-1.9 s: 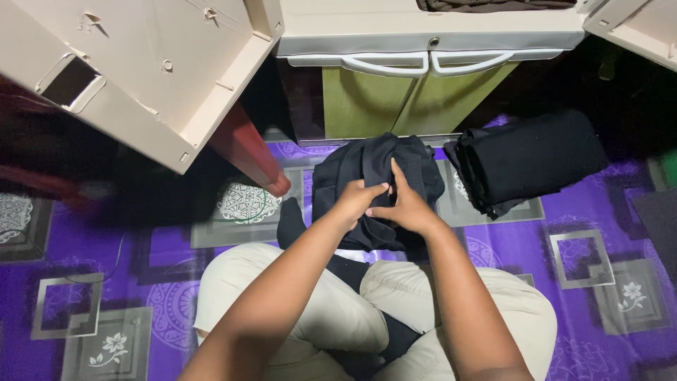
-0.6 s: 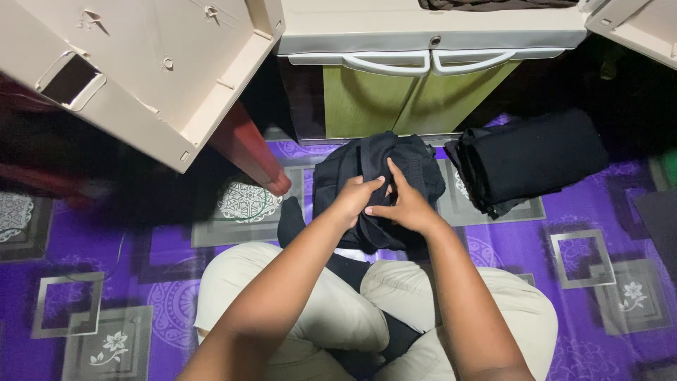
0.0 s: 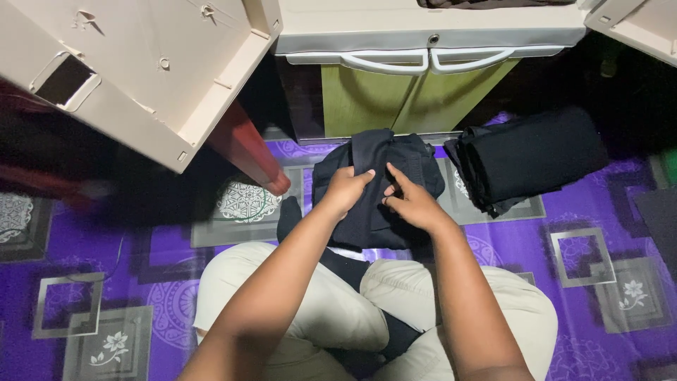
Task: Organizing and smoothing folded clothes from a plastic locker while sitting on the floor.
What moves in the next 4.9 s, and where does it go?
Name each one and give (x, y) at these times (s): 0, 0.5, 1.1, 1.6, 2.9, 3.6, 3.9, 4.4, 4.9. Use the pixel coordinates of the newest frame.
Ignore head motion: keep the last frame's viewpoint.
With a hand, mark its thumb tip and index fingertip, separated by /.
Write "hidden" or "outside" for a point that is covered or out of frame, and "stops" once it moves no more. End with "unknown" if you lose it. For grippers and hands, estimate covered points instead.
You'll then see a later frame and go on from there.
dark navy folded trousers: (377, 187) (373, 188) (362, 185) (354, 183) stops
left hand: (372, 172)/(372, 176) (366, 170)/(365, 175) (333, 153)/(332, 158) (309, 139)/(313, 139) (311, 139)/(316, 141) (311, 139)/(317, 134) (317, 150)/(318, 143) (311, 152)/(314, 148) (321, 155)/(318, 144)

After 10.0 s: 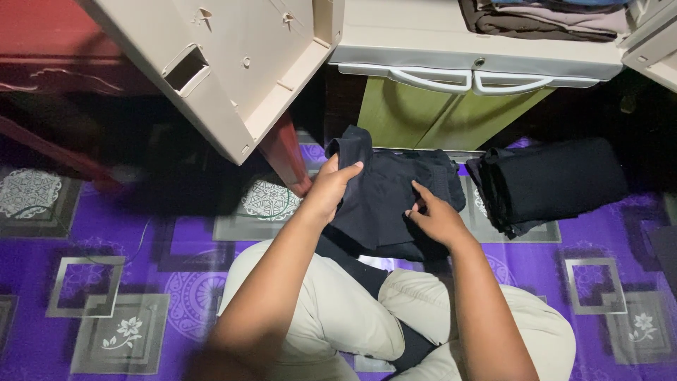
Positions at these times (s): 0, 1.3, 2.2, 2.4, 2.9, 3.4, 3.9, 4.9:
dark navy folded trousers: (384, 195) (385, 196) (414, 203) (406, 200) (405, 199) (403, 202) (397, 199) (397, 199)
left hand: (362, 163)/(354, 151) (367, 165)/(359, 150) (410, 199)/(415, 174) (384, 185)/(375, 175) (382, 183)/(362, 175) (374, 178)/(359, 177) (368, 171)/(364, 177) (368, 172)/(359, 171)
right hand: (411, 212)/(415, 183) (411, 212)/(413, 185) (431, 168)/(441, 175) (427, 191)/(445, 174) (435, 188)/(444, 167) (428, 201)/(448, 165) (429, 201)/(435, 171) (427, 213)/(429, 169)

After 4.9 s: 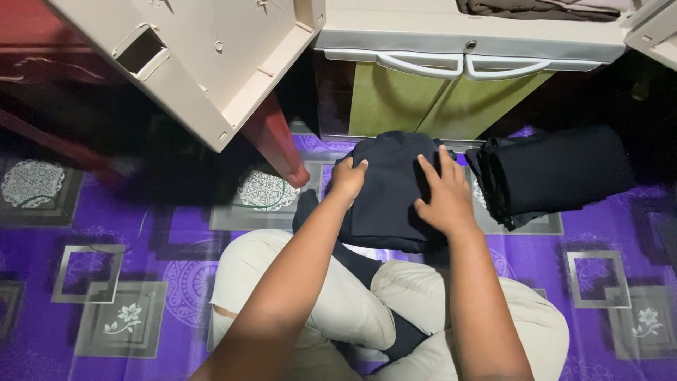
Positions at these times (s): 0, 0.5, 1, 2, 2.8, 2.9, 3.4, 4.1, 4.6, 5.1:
left hand: (362, 161)/(353, 161) (357, 158)/(359, 157) (356, 163)/(348, 150) (388, 198)/(391, 168) stops
right hand: (419, 202)/(422, 158) (405, 208)/(405, 173) stops

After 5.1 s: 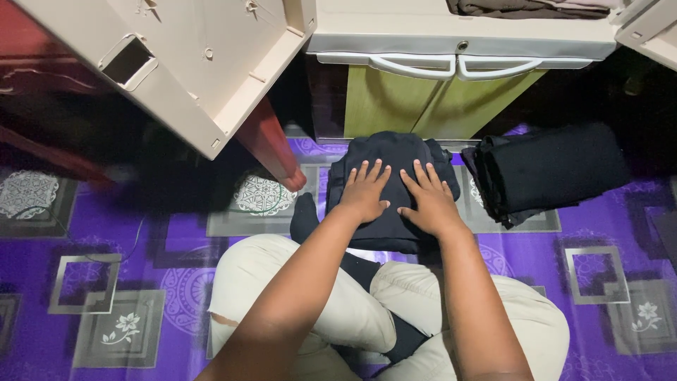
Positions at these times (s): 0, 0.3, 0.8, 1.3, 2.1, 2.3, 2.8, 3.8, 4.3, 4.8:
right hand: (401, 211)/(403, 174) (401, 211)/(403, 174) (412, 208)/(416, 165) (423, 210)/(432, 186) (426, 204)/(439, 189) (424, 205)/(437, 187) (421, 207)/(434, 186) (422, 206)/(444, 189) (421, 204)/(444, 195) (422, 194)/(442, 201)

